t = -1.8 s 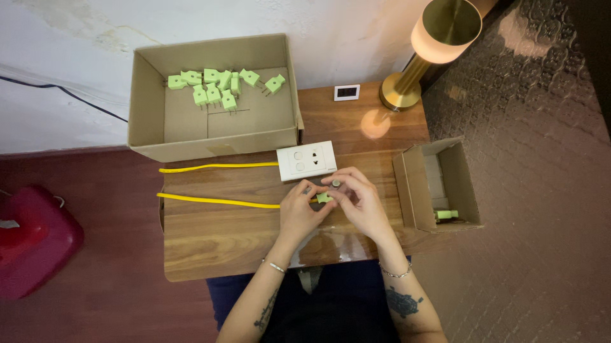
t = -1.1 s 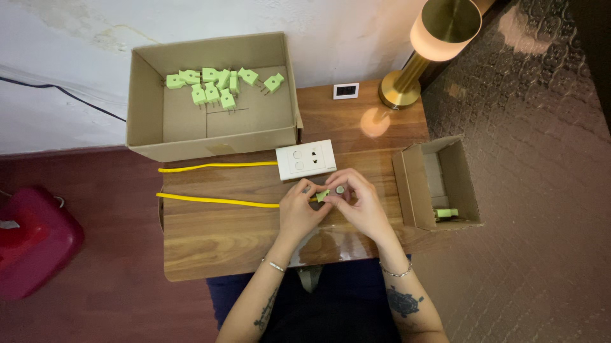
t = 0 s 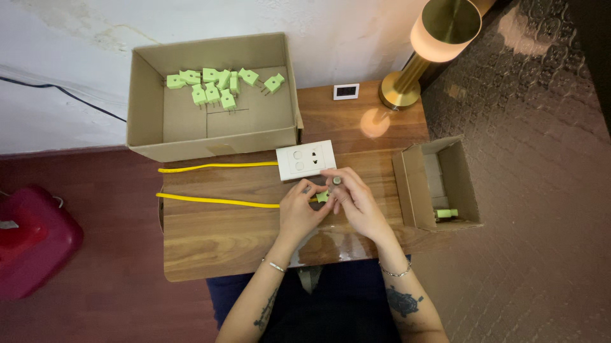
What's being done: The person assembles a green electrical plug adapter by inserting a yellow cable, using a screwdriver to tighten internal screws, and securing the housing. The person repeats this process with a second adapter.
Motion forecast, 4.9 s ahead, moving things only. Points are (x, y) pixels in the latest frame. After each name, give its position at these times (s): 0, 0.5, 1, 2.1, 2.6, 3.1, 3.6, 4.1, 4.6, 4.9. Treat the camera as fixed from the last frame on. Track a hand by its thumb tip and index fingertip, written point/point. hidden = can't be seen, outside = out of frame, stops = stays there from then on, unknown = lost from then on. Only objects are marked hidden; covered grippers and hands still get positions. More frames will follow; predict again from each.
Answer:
clear-handled tester screwdriver: (335, 184) (336, 189) (333, 184) (330, 190) (341, 186) (365, 164) stops
metal plug prong: hidden hidden hidden hidden hidden (340, 189) (341, 188) (341, 190) (342, 203) hidden
metal plug prong: hidden hidden hidden hidden hidden (341, 194) (342, 194) (342, 195) (342, 208) hidden
left hand: (332, 201)/(326, 193) (331, 203)/(324, 194) (331, 203)/(324, 194) (331, 203)/(321, 195) (334, 203)/(326, 192) (335, 203)/(327, 191) (334, 203)/(327, 190) (329, 207)/(327, 190) (328, 220)/(327, 203) (328, 216)/(328, 198)
right hand: (337, 186)/(323, 173) (322, 196)/(327, 188) (325, 196)/(324, 169) (323, 196)/(324, 184) (339, 187)/(336, 178) (364, 176)/(367, 177) (358, 184)/(354, 180) (348, 191)/(345, 183) (347, 192)/(343, 188) (335, 206)/(336, 193)

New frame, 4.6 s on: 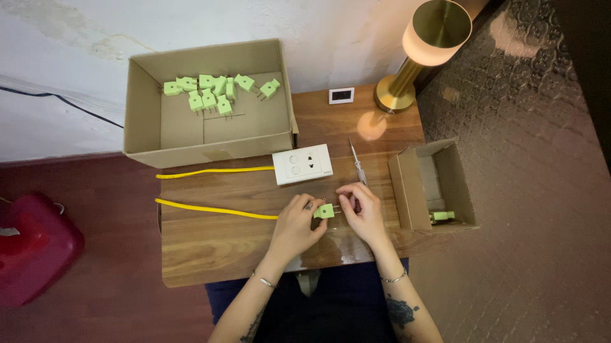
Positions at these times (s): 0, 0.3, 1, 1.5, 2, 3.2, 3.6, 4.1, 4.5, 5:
green plug cover half: (325, 211) (324, 206) (325, 206) (324, 207) (325, 206) (333, 190) (332, 193) (334, 189) stops
left hand: (323, 224)/(323, 207) (324, 220)/(324, 202) (308, 216)/(310, 210) stops
right hand: (342, 196)/(338, 192) (331, 210)/(331, 198) (326, 215)/(328, 200) (328, 216)/(327, 200) (328, 215)/(328, 199) (339, 195)/(332, 189) (339, 196)/(331, 191) (339, 193)/(334, 188) (340, 194)/(337, 192) (343, 199)/(339, 197)

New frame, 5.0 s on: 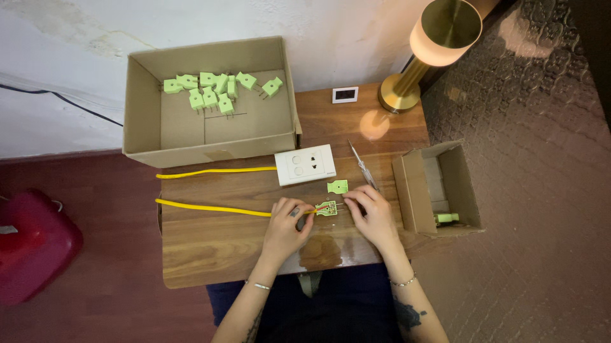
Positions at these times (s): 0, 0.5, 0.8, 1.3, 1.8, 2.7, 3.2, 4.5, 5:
left hand: (310, 216)/(313, 211) (311, 216)/(313, 211) (311, 216)/(313, 211) (311, 216)/(313, 212) (310, 215)/(313, 211) (311, 216)/(313, 212) (310, 215)/(313, 212) (306, 219)/(307, 214) (293, 210)/(299, 203)
right hand: (346, 200)/(342, 198) (343, 204)/(341, 203) (343, 205)/(342, 204) (350, 199)/(349, 199) (350, 201)/(346, 200) (343, 213)/(343, 210) (348, 207)/(348, 204) (335, 216)/(336, 203) (335, 216)/(336, 203)

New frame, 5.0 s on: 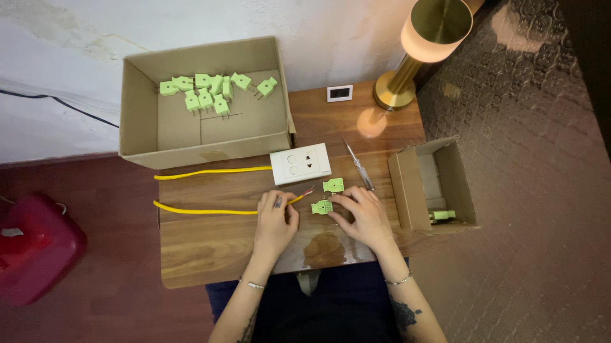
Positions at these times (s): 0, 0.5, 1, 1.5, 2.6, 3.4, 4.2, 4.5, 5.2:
left hand: (288, 209)/(293, 202) (298, 195)/(306, 188) (294, 194)/(300, 190) (291, 195)/(297, 193) (321, 218)/(319, 204) stops
right hand: (330, 215)/(331, 201) (331, 214)/(331, 201) (331, 215)/(331, 201) (330, 215)/(331, 201) (344, 202)/(343, 198) (343, 207)/(342, 203) (337, 212)/(336, 211) (338, 212)/(338, 211) (347, 198)/(345, 195)

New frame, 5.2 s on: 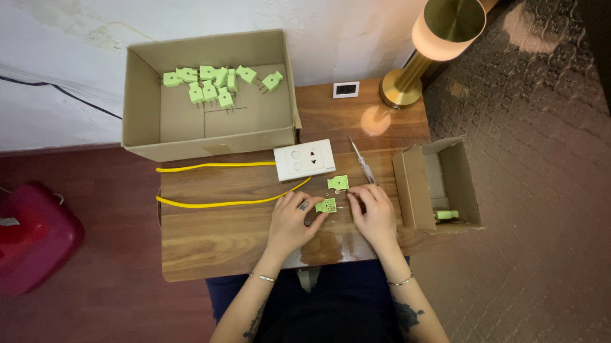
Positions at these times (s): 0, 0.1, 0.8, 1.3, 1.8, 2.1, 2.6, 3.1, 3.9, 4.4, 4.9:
left hand: (324, 216)/(323, 201) (325, 215)/(323, 200) (325, 216)/(323, 201) (324, 216)/(323, 201) (324, 216)/(323, 201) (324, 216)/(323, 201) (324, 215)/(323, 201) (325, 215)/(323, 201) (327, 215)/(323, 196) (325, 218)/(324, 210) outside
right hand: (351, 196)/(349, 193) (352, 195)/(350, 192) (346, 198)/(347, 195) (343, 203)/(342, 201) (342, 202)/(342, 202) (342, 202)/(341, 202) (335, 210)/(335, 204) (349, 195)/(344, 186) (351, 190)/(350, 186) (350, 190)/(349, 176) (345, 193)/(347, 177)

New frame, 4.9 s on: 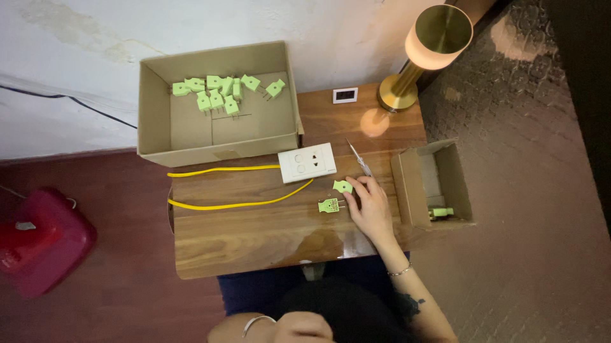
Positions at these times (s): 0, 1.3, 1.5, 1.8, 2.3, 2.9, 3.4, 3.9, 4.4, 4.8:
green plug cover half: (343, 187) (344, 188) (343, 190) (335, 202) (329, 205) stops
left hand: (326, 342)/(328, 342) (324, 218)/(318, 200) (324, 216)/(318, 203) (321, 215)/(318, 205) (320, 215)/(317, 204) (319, 215)/(318, 203) (320, 215)/(318, 203) (323, 217)/(320, 211) (322, 217)/(321, 212) (322, 218)/(320, 216)
right hand: (346, 194)/(347, 178) (346, 196)/(348, 180) (345, 197)/(346, 182) (338, 209)/(336, 194) (333, 213)/(331, 198) (332, 214)/(330, 198) (332, 213)/(330, 198) (333, 216)/(332, 204) stops

